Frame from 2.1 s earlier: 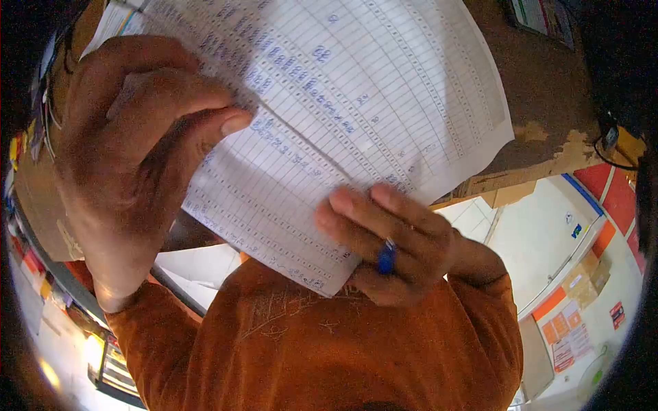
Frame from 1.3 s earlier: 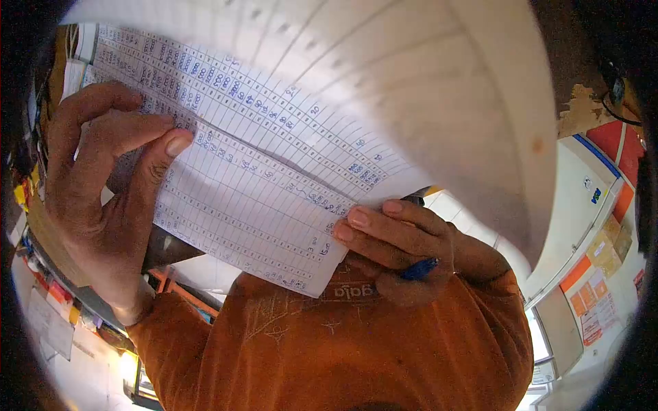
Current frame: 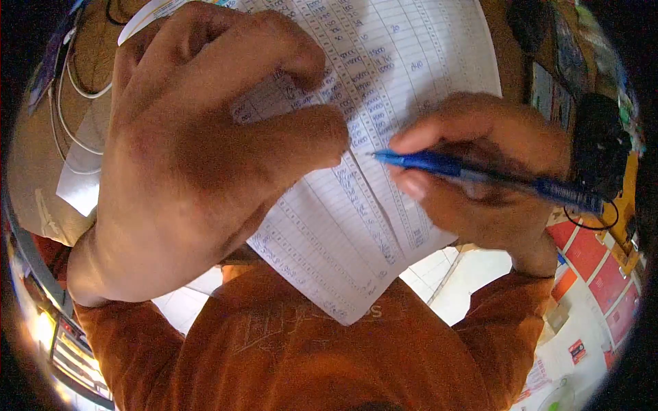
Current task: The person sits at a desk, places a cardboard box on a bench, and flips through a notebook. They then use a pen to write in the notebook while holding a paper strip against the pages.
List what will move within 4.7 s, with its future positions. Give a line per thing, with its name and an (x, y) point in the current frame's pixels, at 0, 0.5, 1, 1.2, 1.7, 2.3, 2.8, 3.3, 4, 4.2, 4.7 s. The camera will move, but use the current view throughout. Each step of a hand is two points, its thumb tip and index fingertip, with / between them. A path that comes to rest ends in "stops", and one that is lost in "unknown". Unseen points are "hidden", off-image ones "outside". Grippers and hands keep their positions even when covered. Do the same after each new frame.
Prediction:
blue ballpoint pen: (488, 179) (479, 217) (461, 225) (455, 223) (459, 217) (453, 219) (459, 216) (462, 244) (463, 241) (465, 239) (467, 235)
ledger notebook with handwritten tables: (355, 149) (334, 146) (335, 144) (336, 146) (333, 144) (326, 142) (328, 142) (333, 151) (338, 150) (340, 146) (343, 147)
left hand: (302, 172)/(322, 142) (263, 201)/(299, 146) (264, 194)/(307, 141) (256, 202)/(303, 148) (251, 207)/(308, 144) (252, 203)/(297, 136) (259, 203)/(298, 140) (267, 212)/(310, 147) (260, 198)/(307, 141) (267, 204)/(315, 146) (270, 192)/(315, 146)
right hand: (406, 185)/(396, 149) (386, 224)/(382, 172) (380, 195)/(380, 167) (372, 185)/(377, 159) (373, 189)/(377, 162) (372, 188)/(371, 159) (380, 189)/(376, 160) (384, 211)/(397, 185) (380, 210)/(390, 183) (386, 221)/(396, 194) (393, 204)/(406, 175)

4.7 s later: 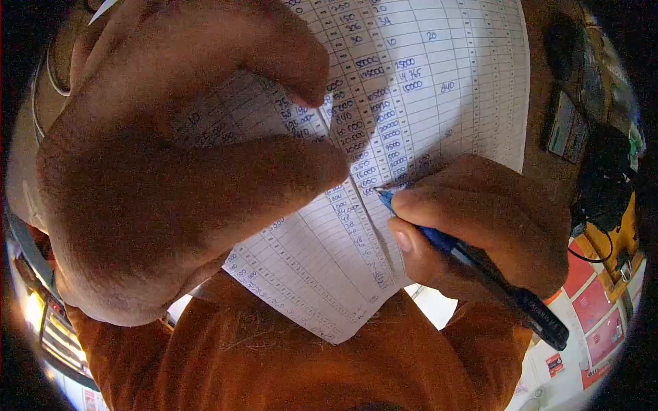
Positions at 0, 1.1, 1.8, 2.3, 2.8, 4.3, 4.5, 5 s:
blue ballpoint pen: (474, 265) (439, 267) (447, 275) (459, 272) (464, 270) (468, 282) (470, 280) (475, 280)
ledger notebook with handwritten tables: (362, 162) (328, 158) (319, 161) (328, 162) (337, 163) (373, 174) stops
left hand: (273, 204)/(331, 160) (249, 205)/(302, 154) (218, 208)/(275, 150) (235, 212)/(299, 156) (253, 206)/(315, 157) (278, 216)/(334, 168) (289, 214)/(354, 164) (301, 205)/(368, 153)
right hand: (401, 222)/(422, 196) (396, 237)/(414, 212) (367, 233)/(389, 206) (369, 248)/(397, 216) (387, 238)/(405, 199) (400, 250)/(421, 224) (405, 254)/(421, 227) (409, 259)/(430, 228)

